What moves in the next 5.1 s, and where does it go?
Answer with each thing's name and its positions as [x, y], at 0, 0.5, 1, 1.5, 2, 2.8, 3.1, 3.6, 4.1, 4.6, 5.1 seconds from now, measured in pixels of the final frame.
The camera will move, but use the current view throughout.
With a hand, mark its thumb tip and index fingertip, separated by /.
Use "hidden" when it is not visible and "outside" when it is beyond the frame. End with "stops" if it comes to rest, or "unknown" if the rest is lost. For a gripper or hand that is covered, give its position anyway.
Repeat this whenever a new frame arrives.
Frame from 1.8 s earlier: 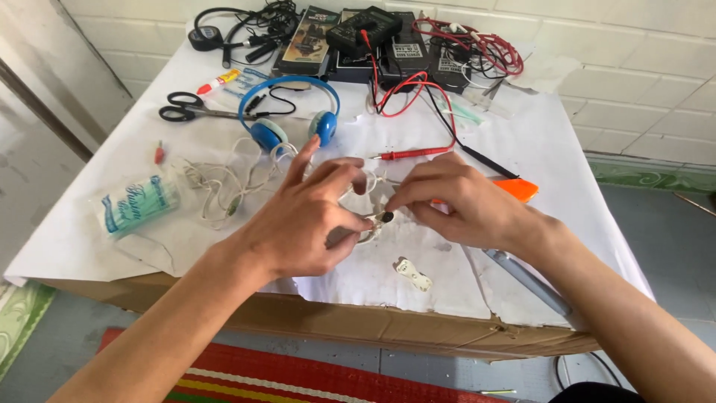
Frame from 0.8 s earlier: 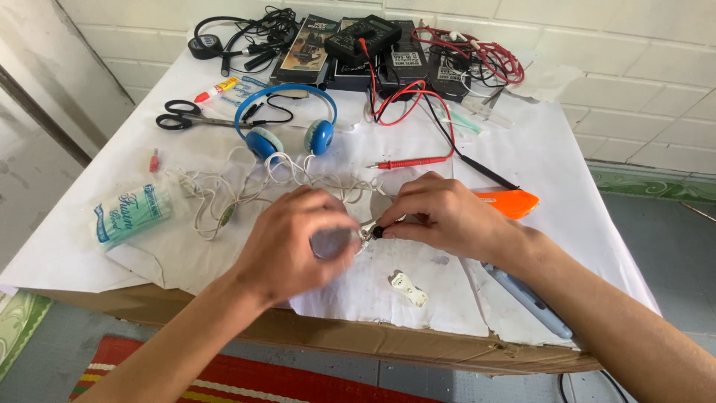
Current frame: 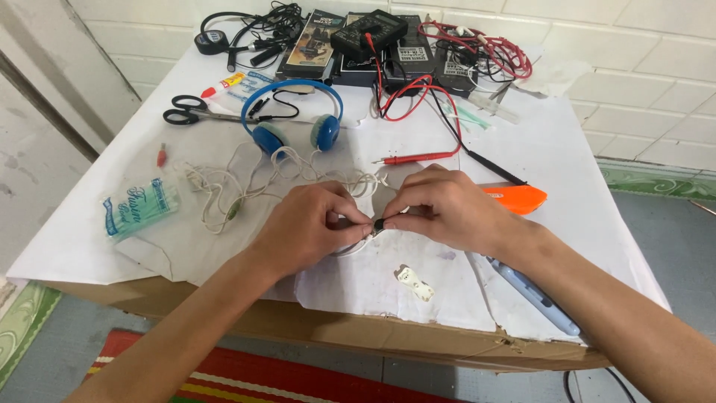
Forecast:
left hand: [367, 230]/[372, 222] [365, 252]/[365, 226] [359, 250]/[358, 235] [360, 246]/[358, 226] [364, 232]/[367, 220] [365, 232]/[364, 224] [359, 232]/[364, 221] [360, 239]/[362, 223] [355, 232]/[360, 228] [347, 233]/[359, 232] [348, 233]/[360, 237]

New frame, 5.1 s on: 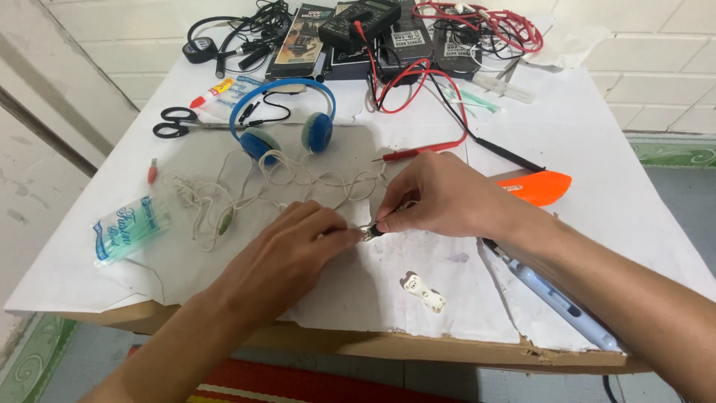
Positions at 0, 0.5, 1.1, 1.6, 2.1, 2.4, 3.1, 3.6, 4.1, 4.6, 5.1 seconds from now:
small inline volume control with black wheel on a white cable: [370, 232] [369, 233] [368, 233] [367, 232] [370, 231] [370, 233] [388, 215] [381, 219] [383, 225] [386, 230] [385, 230]
left hand: [343, 243]/[356, 246] [346, 233]/[357, 228] [340, 237]/[354, 226] [335, 228]/[349, 231] [381, 297]/[369, 233] [355, 253]/[368, 264] [374, 278]/[374, 237] [367, 233]/[368, 218] [365, 239]/[368, 226] [372, 237]/[375, 224] [371, 241]/[378, 227]
right hand: [377, 229]/[380, 219] [379, 227]/[379, 217] [382, 225]/[382, 229] [383, 226]/[384, 231] [376, 227]/[384, 231] [385, 228]/[386, 230] [404, 227]/[380, 212] [403, 223]/[393, 219] [403, 220]/[400, 214] [399, 230]/[400, 228] [396, 230]/[403, 232]

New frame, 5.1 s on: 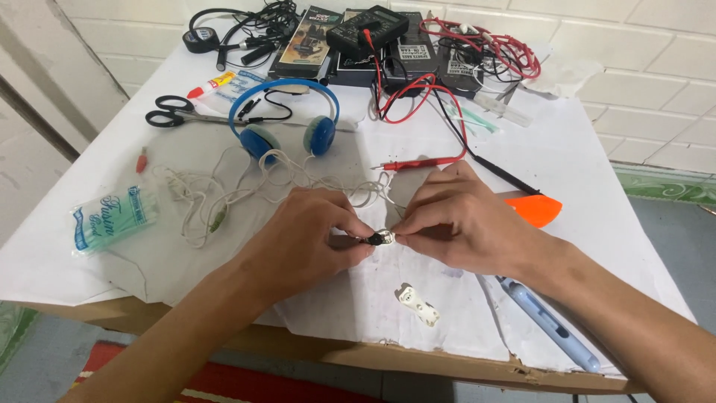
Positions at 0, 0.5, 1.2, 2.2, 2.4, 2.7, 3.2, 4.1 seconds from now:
light blue pen-shaped tool with black tip: [546, 320] [546, 320] [546, 320] [546, 320] [546, 320] [541, 303] [622, 321] [589, 366]
left hand: [368, 249]/[376, 235] [372, 249]/[375, 240] [372, 256]/[368, 236] [165, 367]/[174, 273] [216, 384]/[224, 301] outside/[257, 303] outside/[597, 201] outside/[568, 292]
right hand: [395, 240]/[401, 243] [395, 235]/[398, 224] [414, 244]/[389, 228] unknown

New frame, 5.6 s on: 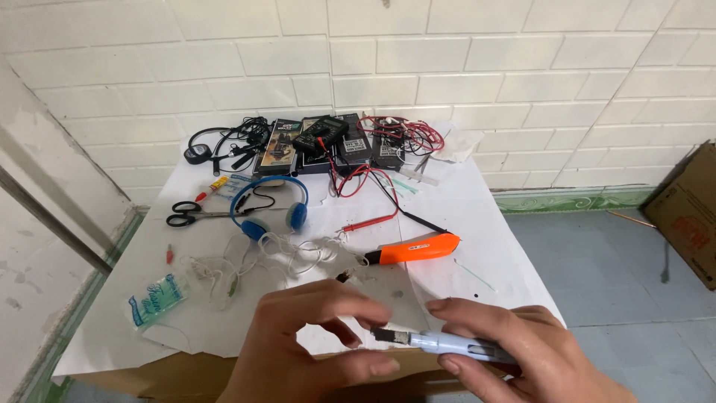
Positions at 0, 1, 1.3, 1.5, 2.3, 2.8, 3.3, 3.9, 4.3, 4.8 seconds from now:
light blue pen-shaped tool with black tip: [453, 345] [431, 340] [388, 331] [410, 301] [341, 276] [338, 281] [342, 278] [343, 280] hidden hidden
left hand: [391, 359]/[388, 312] [395, 345]/[396, 321] [395, 344]/[393, 320] [346, 324]/[340, 253] [337, 289]/[330, 283] [338, 293]/[330, 282] [336, 293]/[330, 284] [335, 296]/[326, 285] [338, 291]/[327, 287] [338, 291]/[325, 291]
right hand: [448, 365]/[444, 310] [438, 351]/[417, 317] [440, 334]/[402, 326] [423, 313]/[390, 291] [366, 292]/[350, 279] [365, 295]/[349, 282] [364, 299]/[348, 282] [352, 301]/[341, 284] [358, 299]/[344, 283] [364, 300]/[350, 278]

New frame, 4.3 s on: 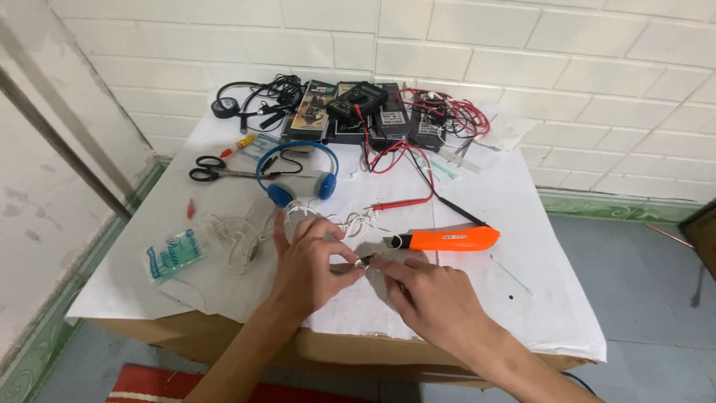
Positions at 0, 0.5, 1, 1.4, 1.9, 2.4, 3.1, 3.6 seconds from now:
light blue pen-shaped tool with black tip: hidden hidden hidden hidden [408, 306] [408, 310] [419, 308] [422, 303]
left hand: [364, 271]/[352, 265] [364, 271]/[350, 269] [365, 267]/[351, 265] [364, 268]/[351, 265] [385, 309]/[393, 285] [396, 315]/[399, 300] [397, 316]/[396, 303] [399, 316]/[395, 307]
right hand: [388, 283]/[372, 264] [393, 285]/[379, 259] [385, 288]/[374, 266] [379, 288]/[370, 264] [445, 326]/[411, 306] [442, 330]/[413, 312] [454, 322]/[424, 309] [454, 321]/[424, 310]

